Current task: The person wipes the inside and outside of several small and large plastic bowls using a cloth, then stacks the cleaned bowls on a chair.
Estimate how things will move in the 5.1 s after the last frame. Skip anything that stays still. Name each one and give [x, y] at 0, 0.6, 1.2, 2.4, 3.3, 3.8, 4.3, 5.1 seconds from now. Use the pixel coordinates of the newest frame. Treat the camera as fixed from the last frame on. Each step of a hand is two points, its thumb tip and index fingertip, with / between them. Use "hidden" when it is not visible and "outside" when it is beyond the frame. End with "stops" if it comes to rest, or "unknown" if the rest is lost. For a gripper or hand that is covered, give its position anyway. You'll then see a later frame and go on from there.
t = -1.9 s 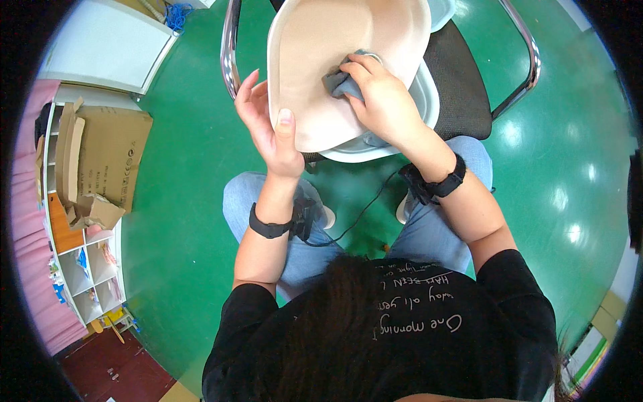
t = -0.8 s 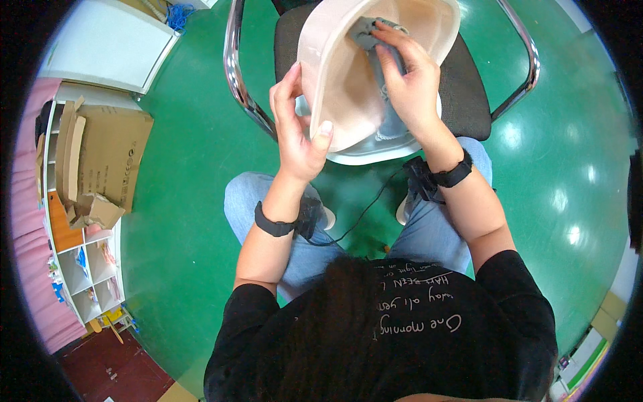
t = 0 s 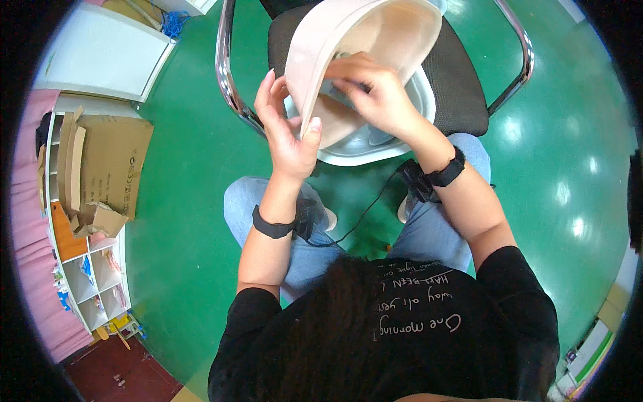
pale pink plastic bowl: [360, 52] [366, 61] [363, 54] [277, 55] [270, 50] [320, 19] [405, 7] [384, 3]
blue-gray cloth with white lettering: [347, 75] [339, 75] [331, 75] [347, 113] [360, 122] stops
left hand: [320, 120]/[266, 74] [347, 138]/[317, 80] [324, 121]/[285, 74] [258, 126]/[205, 107] [250, 113]/[256, 86] [337, 112]/[290, 66] [318, 109]/[292, 76] [322, 118]/[288, 80]
right hand: [336, 90]/[322, 80] [370, 70]/[366, 59] [329, 112]/[310, 100] [351, 98]/[341, 89] [342, 72]/[336, 68] [386, 40]/[368, 41] [445, 20]/[433, 25] [427, 28]/[428, 24]

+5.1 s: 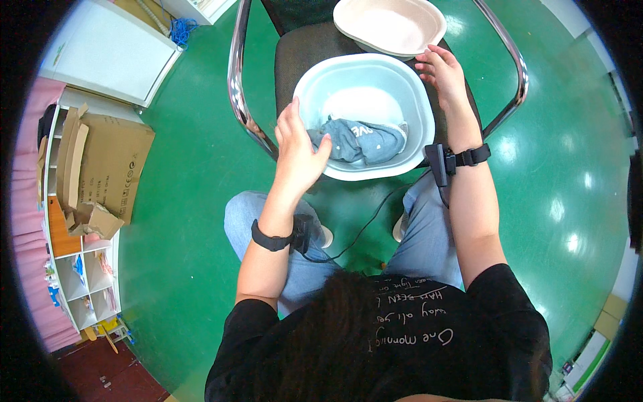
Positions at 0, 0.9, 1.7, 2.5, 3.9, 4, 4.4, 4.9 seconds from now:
light blue plastic bowl: [364, 115] [366, 115] [356, 117] [368, 106] [357, 103] stops
blue-gray cloth with white lettering: [362, 141] [350, 143] [349, 140] [355, 85] [356, 142] [358, 140] [374, 80] [339, 93]
left hand: [324, 137]/[294, 98] [310, 130]/[293, 131] [302, 122]/[296, 125] [329, 131]/[315, 113] [312, 130]/[299, 118] [313, 130]/[299, 118] [319, 133]/[286, 92] [315, 134]/[292, 90]
right hand: [427, 52]/[429, 47] [365, 161]/[343, 120] [366, 140]/[347, 112] [363, 92]/[366, 58] [380, 133]/[361, 138] [382, 130]/[363, 135] [389, 81]/[374, 62] [367, 105]/[343, 87]

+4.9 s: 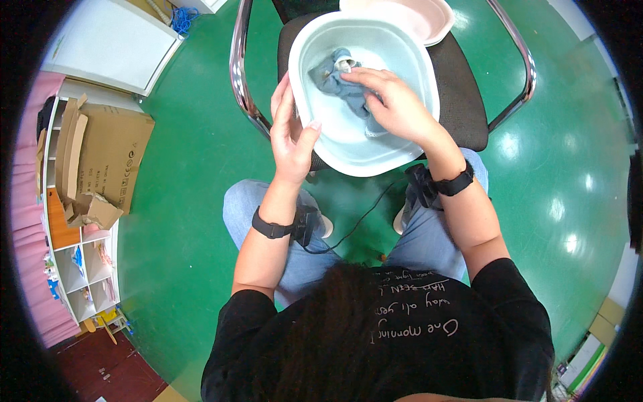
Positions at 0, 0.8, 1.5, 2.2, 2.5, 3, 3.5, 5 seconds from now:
light blue plastic bowl: [363, 91] [360, 90] [366, 73] [352, 71] [360, 73] [354, 75] [341, 71] [342, 68]
blue-gray cloth with white lettering: [344, 81] [333, 118] [346, 88] [324, 78] [328, 72] [319, 76] [321, 95] [337, 93]
left hand: [318, 123]/[295, 77] [297, 109]/[290, 78] [361, 144]/[286, 72] [328, 120]/[284, 78] [331, 132]/[293, 77] [350, 148]/[284, 85] [330, 139]/[278, 82] [319, 127]/[262, 72]
right hand: [371, 95]/[347, 77] [364, 123]/[330, 113] [357, 96]/[338, 70] [345, 125]/[327, 65] [344, 116]/[323, 64] [346, 120]/[311, 99] [358, 125]/[320, 107] [367, 111]/[342, 99]

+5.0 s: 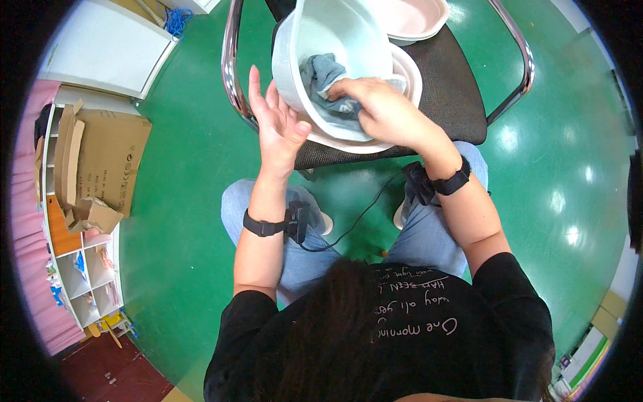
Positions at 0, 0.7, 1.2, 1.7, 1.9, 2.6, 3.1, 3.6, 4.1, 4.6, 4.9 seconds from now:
light blue plastic bowl: [334, 62] [333, 73] [339, 77] [328, 82] [332, 81] [338, 83] [334, 76] [342, 82] [343, 83] [336, 77] [336, 79]
blue-gray cloth with white lettering: [330, 88] [336, 75] [317, 85] [324, 97] [344, 81] [355, 54] [318, 77] [319, 102] [339, 130] [326, 114] [322, 121]
left hand: [311, 124]/[253, 71] [342, 135]/[270, 73] [332, 137]/[271, 73] [305, 123]/[247, 67] [308, 125]/[252, 66] [313, 134]/[265, 73] [311, 132]/[261, 73] [300, 136]/[272, 80] [284, 128]/[277, 81] [292, 128]/[266, 75] [290, 125]/[266, 77]
right hand: [361, 106]/[335, 94] [339, 104]/[334, 66] [330, 117]/[306, 94] [347, 129]/[336, 125] [359, 112]/[355, 108] [372, 84]/[353, 71] [347, 107]/[322, 106] [339, 115]/[320, 119] [355, 123]/[335, 129] [356, 112]/[334, 111] [335, 146]/[325, 126]

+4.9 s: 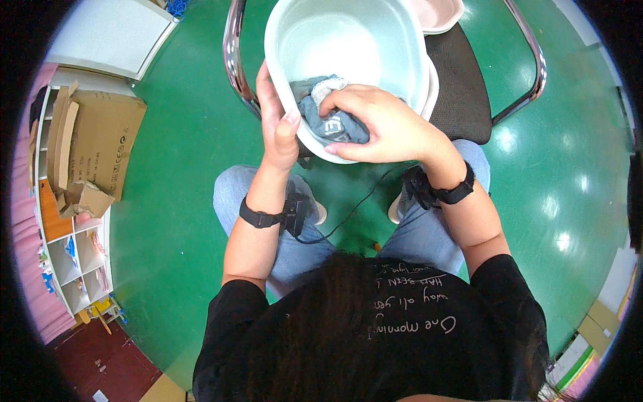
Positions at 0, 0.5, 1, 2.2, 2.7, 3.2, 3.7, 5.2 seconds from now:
light blue plastic bowl: [347, 66] [349, 69] [340, 61] [313, 56] [263, 49] [268, 46] [314, 35] [288, 38]
blue-gray cloth with white lettering: [328, 109] [333, 111] [339, 114] [348, 74] [386, 46] [385, 99] [423, 87] [378, 93]
left hand: [295, 111]/[270, 59] [297, 111]/[267, 56] [301, 108]/[261, 54] [298, 111]/[227, 58] [289, 117]/[190, 85] [257, 118]/[201, 86] [274, 103]/[262, 66] [287, 94]/[303, 75]
right hand: [340, 136]/[331, 114] [354, 128]/[334, 113] [355, 125]/[340, 107] [390, 83]/[379, 73] [411, 64]/[410, 52] [389, 80]/[384, 63] [438, 41]/[434, 17] [344, 140]/[341, 123]

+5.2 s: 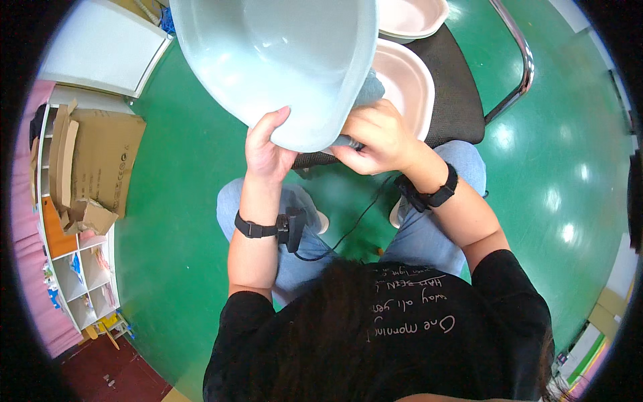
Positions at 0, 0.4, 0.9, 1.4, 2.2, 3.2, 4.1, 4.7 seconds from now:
light blue plastic bowl: [277, 52] [296, 52] [338, 58] [348, 72] [401, 138] [425, 169] [338, 52] [312, 42]
blue-gray cloth with white lettering: [366, 100] [362, 132] [464, 52] [463, 42] hidden hidden [408, 106] [382, 125]
left hand: [280, 107]/[294, 87] [287, 107]/[299, 90] [306, 114]/[310, 104] [294, 124]/[301, 112] [303, 147]/[331, 135] [317, 144]/[350, 132] [287, 99]/[298, 85] [308, 90]/[317, 78]
right hand: [337, 148]/[332, 132] [369, 111]/[377, 92] [448, 57]/[465, 44] [454, 44]/[456, 28] unknown

